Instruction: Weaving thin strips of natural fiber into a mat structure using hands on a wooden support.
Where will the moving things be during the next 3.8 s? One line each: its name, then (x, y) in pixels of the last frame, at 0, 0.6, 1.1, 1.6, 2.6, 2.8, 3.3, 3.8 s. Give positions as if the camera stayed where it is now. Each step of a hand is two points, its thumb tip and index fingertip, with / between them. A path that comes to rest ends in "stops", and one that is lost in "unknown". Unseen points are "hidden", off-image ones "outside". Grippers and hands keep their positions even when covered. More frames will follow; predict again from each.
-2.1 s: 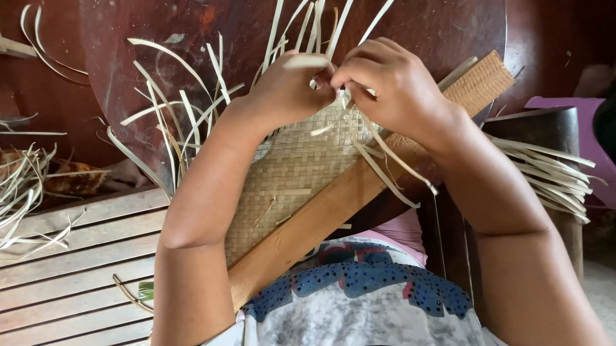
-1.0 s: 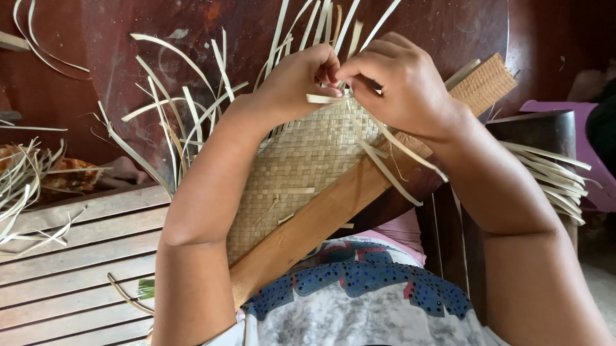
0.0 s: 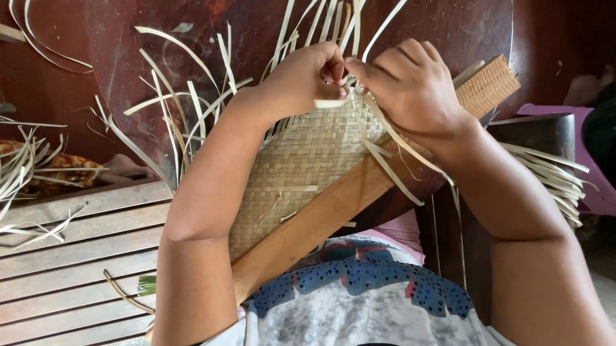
left hand: (344, 98)/(339, 84) (350, 94)/(349, 90) (350, 86)/(347, 76) (352, 84)/(346, 92) (352, 103)/(349, 93) (348, 92)/(347, 95) (343, 87)/(344, 89) (347, 93)/(342, 94)
right hand: (361, 67)/(354, 61) (363, 80)/(377, 87) (373, 83)/(365, 87) (371, 86)/(366, 92) (371, 89)/(370, 94) (370, 89)/(368, 92) stops

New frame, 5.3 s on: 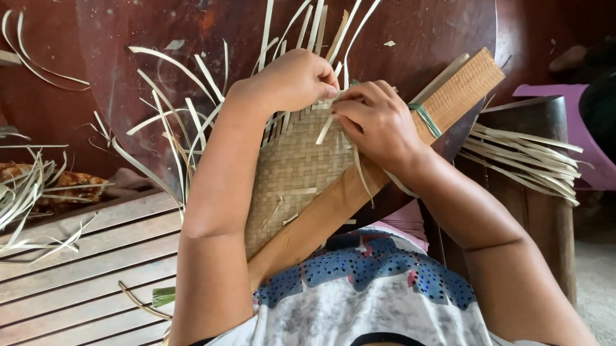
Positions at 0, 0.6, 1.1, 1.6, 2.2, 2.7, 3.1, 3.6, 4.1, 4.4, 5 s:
left hand: (336, 91)/(331, 105) (341, 90)/(334, 103) (341, 89)/(334, 102) (334, 92)/(330, 104) (346, 96)/(340, 96) (351, 90)/(342, 100) (350, 91)/(343, 100) (349, 88)/(337, 101) (352, 91)/(339, 98) (356, 92)/(345, 99) (354, 96)/(346, 99)
right hand: (336, 114)/(333, 109) (338, 127)/(355, 114) (369, 62)/(365, 83) (379, 20)/(365, 27) (358, 81)/(360, 83) (354, 92)/(359, 87) (350, 96)/(353, 103) (354, 114)/(376, 112) (363, 73)/(358, 86) (388, 45)/(394, 61) (364, 86)/(364, 90)

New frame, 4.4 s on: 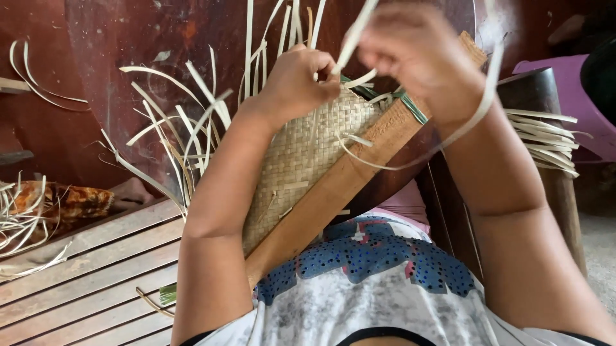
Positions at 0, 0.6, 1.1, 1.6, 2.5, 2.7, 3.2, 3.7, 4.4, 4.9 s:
left hand: (338, 84)/(327, 92) (336, 88)/(328, 92) (337, 92)/(327, 93) (339, 94)/(334, 96) (335, 94)/(335, 94) (337, 91)/(332, 93) (333, 89)/(339, 86) (317, 88)/(326, 80) (321, 89)/(327, 90) (336, 85)/(325, 80)
right hand: (360, 35)/(367, 50) (345, 77)/(346, 81) (355, 81)/(351, 90) (343, 89)/(341, 89) (338, 75)/(338, 73) (333, 68)/(334, 64) (359, 37)/(358, 19) (338, 76)/(336, 65) (327, 84)/(329, 74) (339, 73)/(336, 60)

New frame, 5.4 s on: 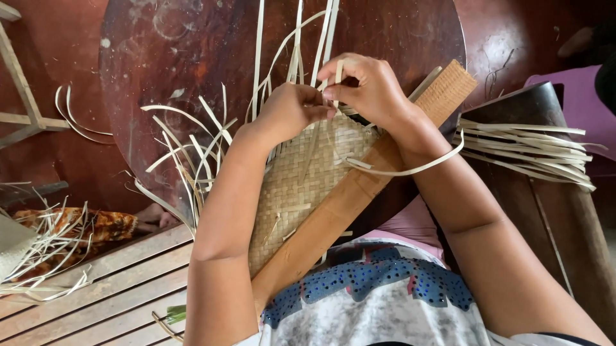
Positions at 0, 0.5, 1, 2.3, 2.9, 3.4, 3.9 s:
left hand: (338, 112)/(325, 121) (338, 110)/(323, 121) (313, 114)/(314, 115) (339, 104)/(320, 102) (333, 110)/(317, 120) (327, 123)/(321, 121) (329, 115)/(310, 114)
right hand: (323, 92)/(320, 80) (322, 78)/(325, 63) (316, 110)/(357, 101) (319, 94)/(326, 96) (373, 200)/(379, 184) (416, 126)/(417, 126) (328, 103)/(329, 97)

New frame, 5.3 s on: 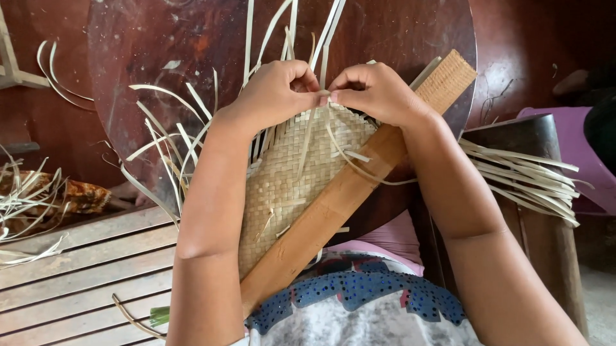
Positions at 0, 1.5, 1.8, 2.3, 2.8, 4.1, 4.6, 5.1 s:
left hand: (332, 100)/(316, 100) (316, 94)/(321, 94) (327, 100)/(320, 99) (303, 87)/(314, 76) (316, 101)/(314, 112) (314, 105)/(313, 113) (315, 97)/(311, 111) (321, 96)/(307, 115)
right hand: (330, 96)/(330, 101) (332, 95)/(330, 102) (332, 97)/(329, 102) (332, 92)/(342, 89) (328, 101)/(338, 93) (333, 97)/(320, 105) (328, 95)/(326, 94) (336, 94)/(327, 96)

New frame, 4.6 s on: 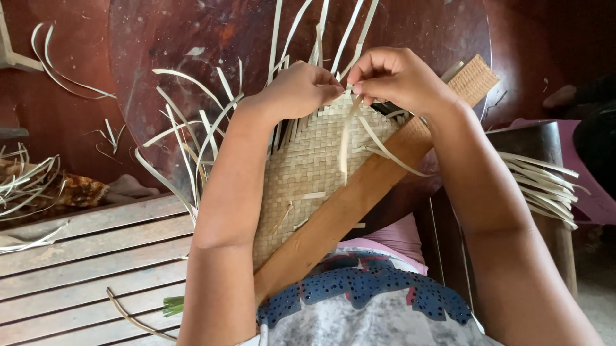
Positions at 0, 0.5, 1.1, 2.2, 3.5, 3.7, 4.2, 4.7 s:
left hand: (343, 89)/(337, 103) (349, 88)/(334, 107) (354, 91)/(345, 101) (354, 91)/(346, 98) (347, 88)/(349, 92) (353, 91)/(354, 92) (341, 93)/(350, 90) (352, 83)/(326, 106)

